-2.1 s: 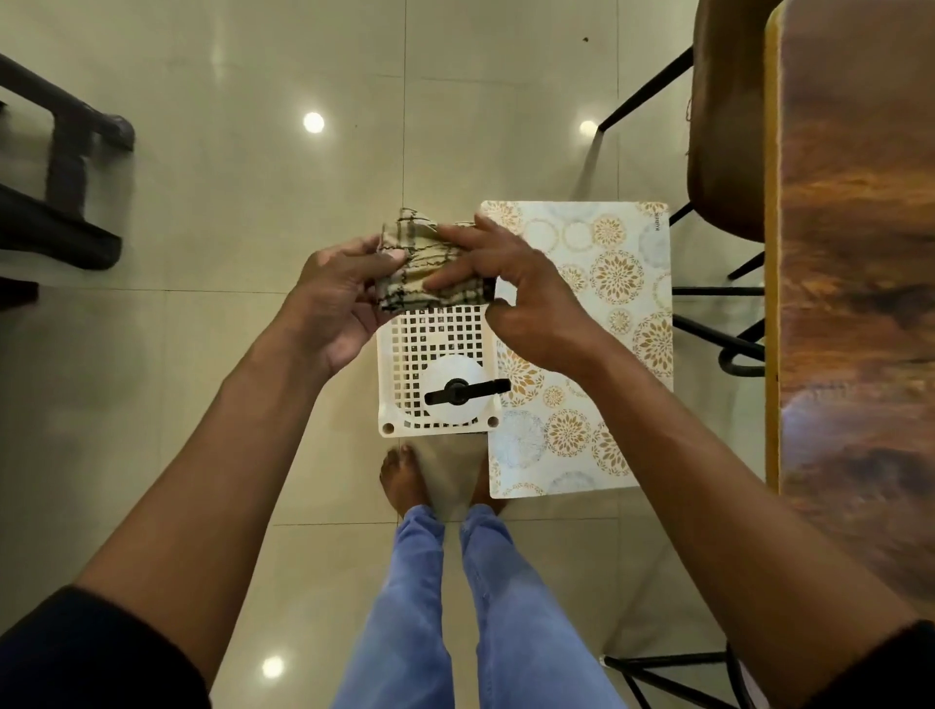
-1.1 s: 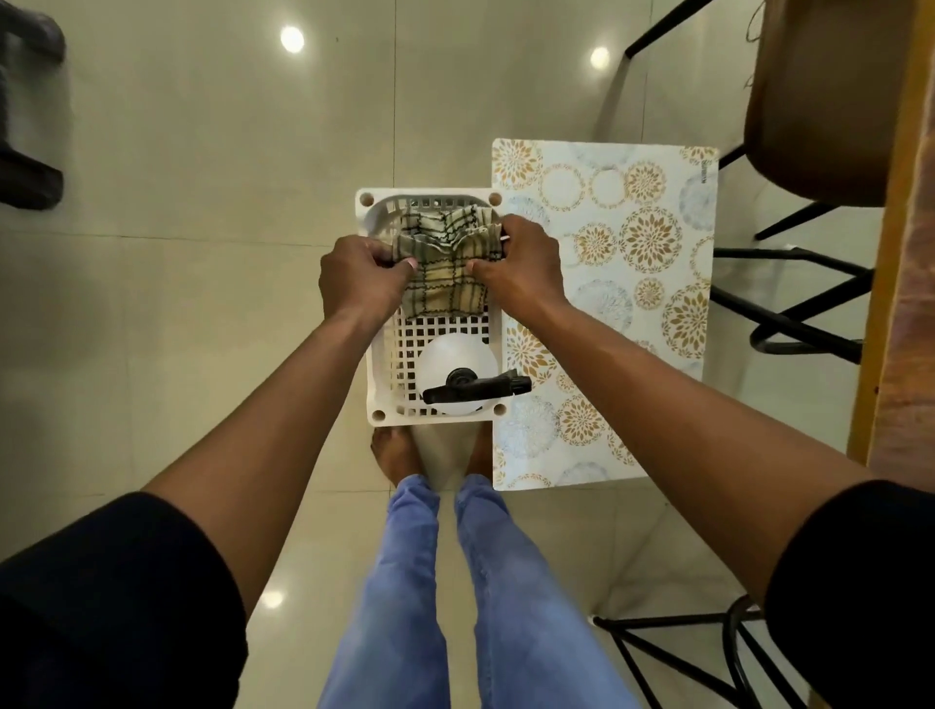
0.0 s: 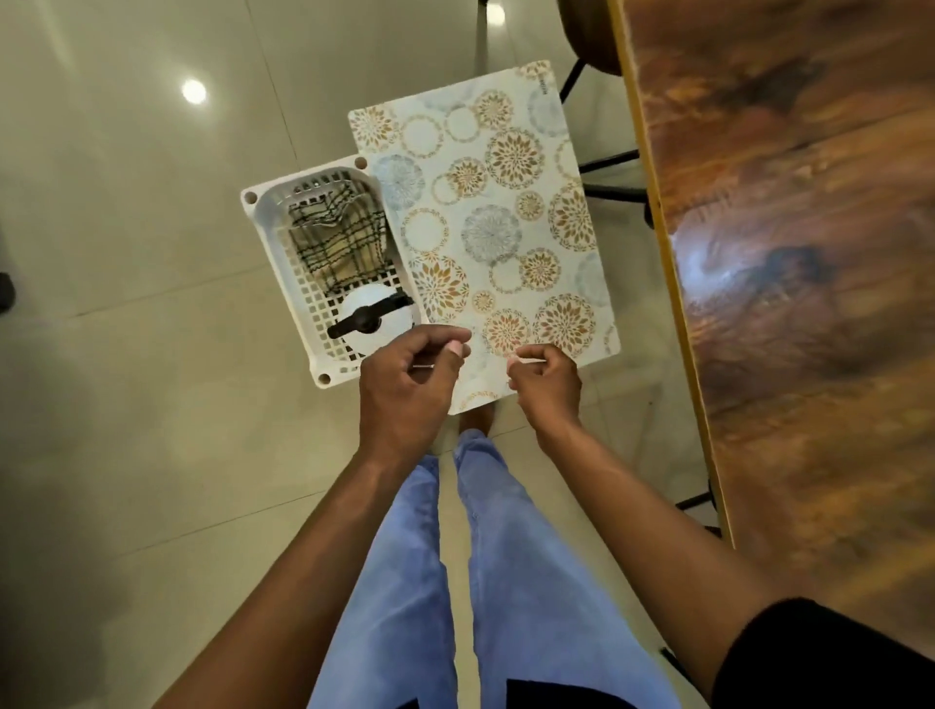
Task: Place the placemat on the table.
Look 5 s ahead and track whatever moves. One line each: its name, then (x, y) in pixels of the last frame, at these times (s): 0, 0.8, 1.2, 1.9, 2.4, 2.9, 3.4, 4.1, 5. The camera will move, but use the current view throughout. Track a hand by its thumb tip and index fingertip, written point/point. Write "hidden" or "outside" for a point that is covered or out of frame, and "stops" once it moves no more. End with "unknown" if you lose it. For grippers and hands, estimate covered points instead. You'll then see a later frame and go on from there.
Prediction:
white floral placemat: (488, 234) (487, 231) (496, 235) (527, 228) (455, 122) outside outside outside outside
left hand: (451, 346)/(467, 335) (454, 367)/(450, 372) (459, 357)/(454, 358) (507, 320)/(512, 290) (454, 251)/(479, 249) outside (868, 201)/(863, 47) outside outside
right hand: (511, 361)/(514, 354) (510, 387)/(515, 383) (528, 388)/(535, 381) (545, 387)/(549, 378) (523, 348)/(533, 339) (674, 300)/(691, 241) outside outside outside

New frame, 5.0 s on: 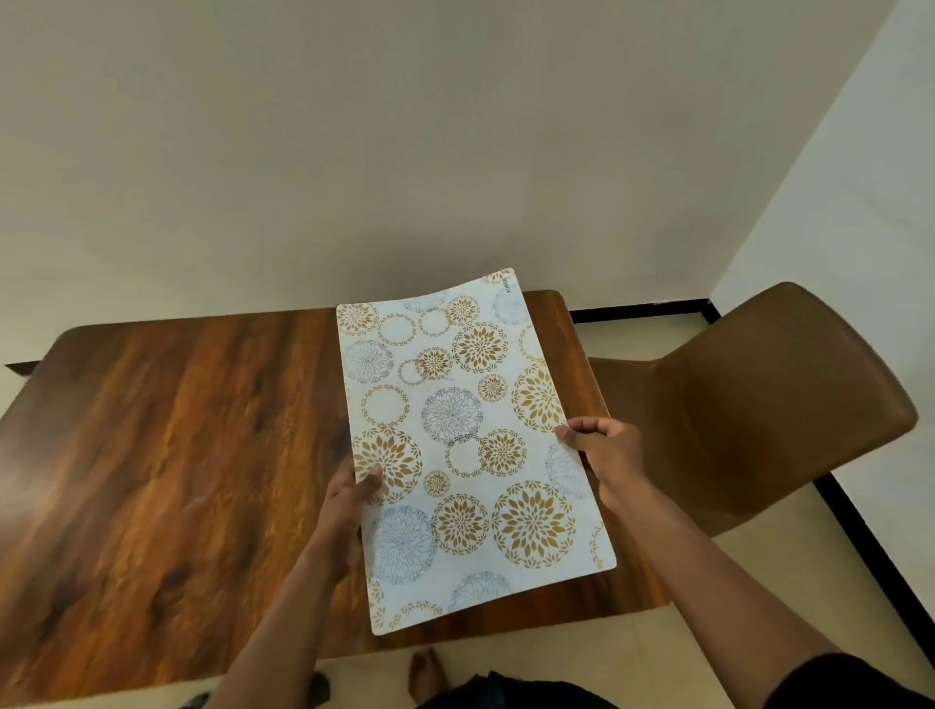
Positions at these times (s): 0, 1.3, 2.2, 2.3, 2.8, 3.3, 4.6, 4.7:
white floral placemat: (453, 421) (490, 391) (595, 405) (579, 415) (548, 428) stops
white floral placemat: hidden (383, 383) (364, 445) (378, 443) (431, 439) (439, 441) stops
left hand: (378, 472)/(385, 455) (384, 424)/(393, 407) (290, 499)/(300, 480) (302, 495)/(313, 478) (359, 480)/(373, 468) (368, 481)/(382, 467) (376, 481)/(386, 470) (374, 483)/(388, 472)
right hand: (559, 434)/(566, 431) (587, 411)/(585, 397) (689, 425)/(684, 409) (676, 431)/(669, 414) (611, 439)/(607, 426) (596, 438)/(598, 417) (603, 446)/(604, 422) (605, 447)/(604, 422)

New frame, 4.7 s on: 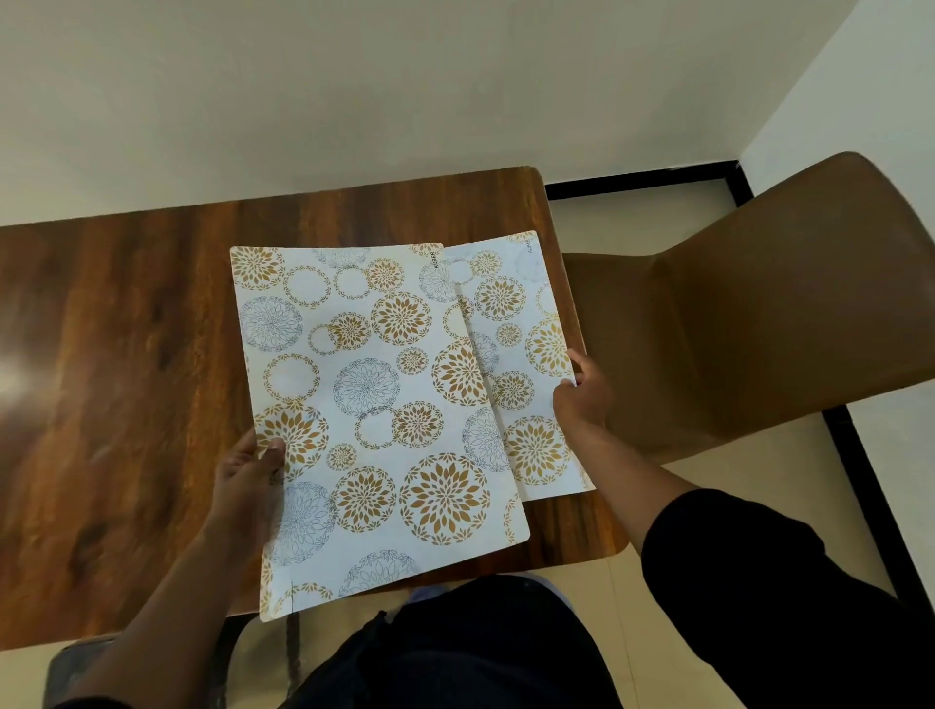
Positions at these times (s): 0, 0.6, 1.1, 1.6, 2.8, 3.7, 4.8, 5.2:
right hand: (569, 384)/(573, 352) (571, 387)/(576, 354) (574, 388)/(575, 354) (573, 386)/(574, 355) (574, 380)/(577, 353) (579, 385)/(577, 370) stops

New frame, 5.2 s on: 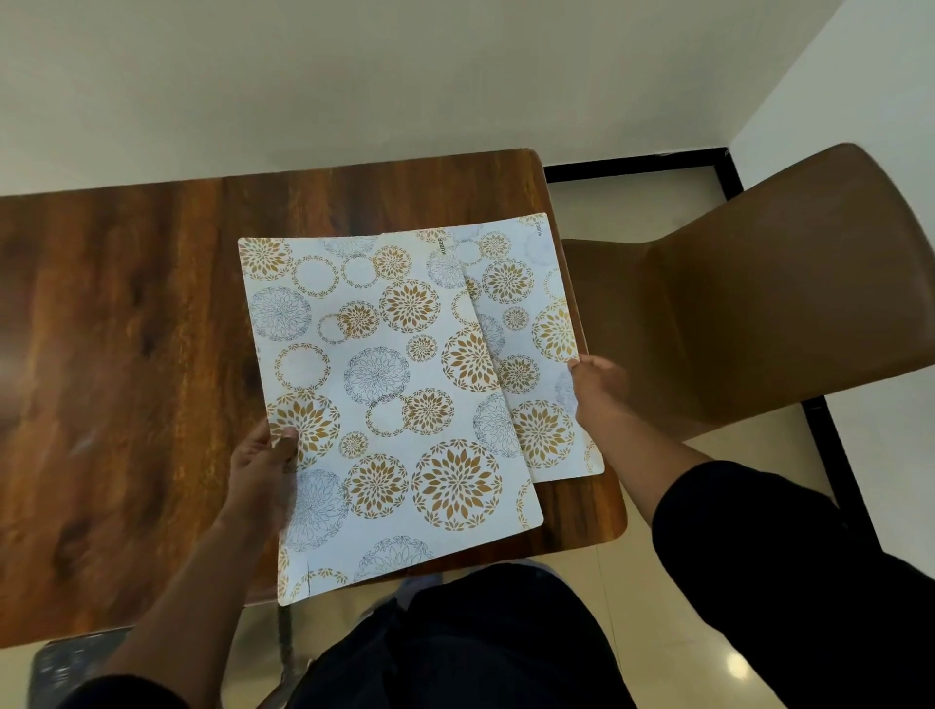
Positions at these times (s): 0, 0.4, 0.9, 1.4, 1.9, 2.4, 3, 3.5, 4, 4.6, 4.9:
white floral placemat: (504, 342) (502, 342) (498, 344) (504, 344) (504, 345) (504, 346) (519, 348) (391, 384) stops
white floral placemat: (377, 384) (370, 385) (368, 387) (380, 395) (380, 400) (381, 403) (399, 406) (398, 403) (338, 396) (197, 459) (152, 461)
left hand: (292, 435)/(305, 416) (288, 436)/(299, 419) (284, 438)/(296, 421) (296, 444)/(311, 428) (295, 455)/(307, 436) (297, 458)/(310, 443) (315, 462)/(327, 443) (320, 469)/(326, 449) (253, 467)/(260, 448) outside outside
right hand: (572, 361)/(574, 356) (571, 361)/(574, 358) (573, 364)/(573, 359) (584, 376)/(579, 365) (589, 376)/(580, 366) (568, 385)/(566, 367) (559, 418)/(569, 361) (489, 375)/(499, 391) (444, 367)/(424, 353) (252, 349)/(238, 345) (162, 347)/(178, 324)

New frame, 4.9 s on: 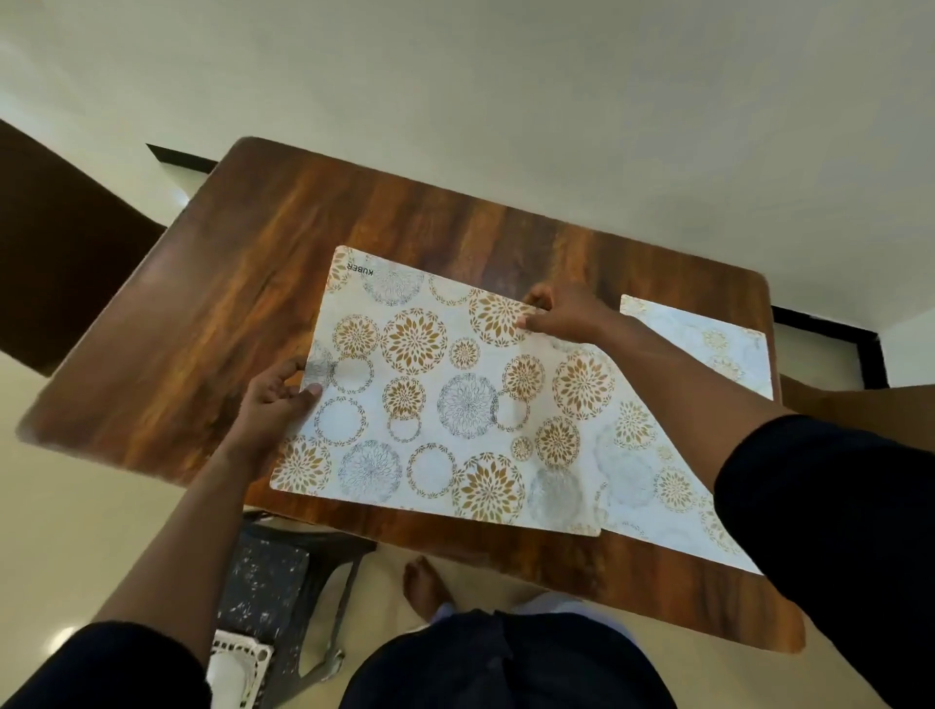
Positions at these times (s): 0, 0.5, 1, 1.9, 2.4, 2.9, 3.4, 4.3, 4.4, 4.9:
white floral placemat: (465, 405) (392, 349) (371, 340) (244, 306) (224, 295) (222, 290) stops
left hand: (316, 394)/(326, 372) (267, 435)/(266, 411) (279, 446)/(269, 425) (181, 405)/(159, 399) (243, 402)/(164, 388) (252, 407)/(174, 391) stops
right hand: (520, 322)/(524, 309) (523, 324)/(570, 288) (455, 376)/(457, 361) (333, 315)/(329, 301) (316, 302)/(322, 281) (316, 296)/(339, 253) (313, 304)/(318, 261) (309, 299)/(314, 256) stops

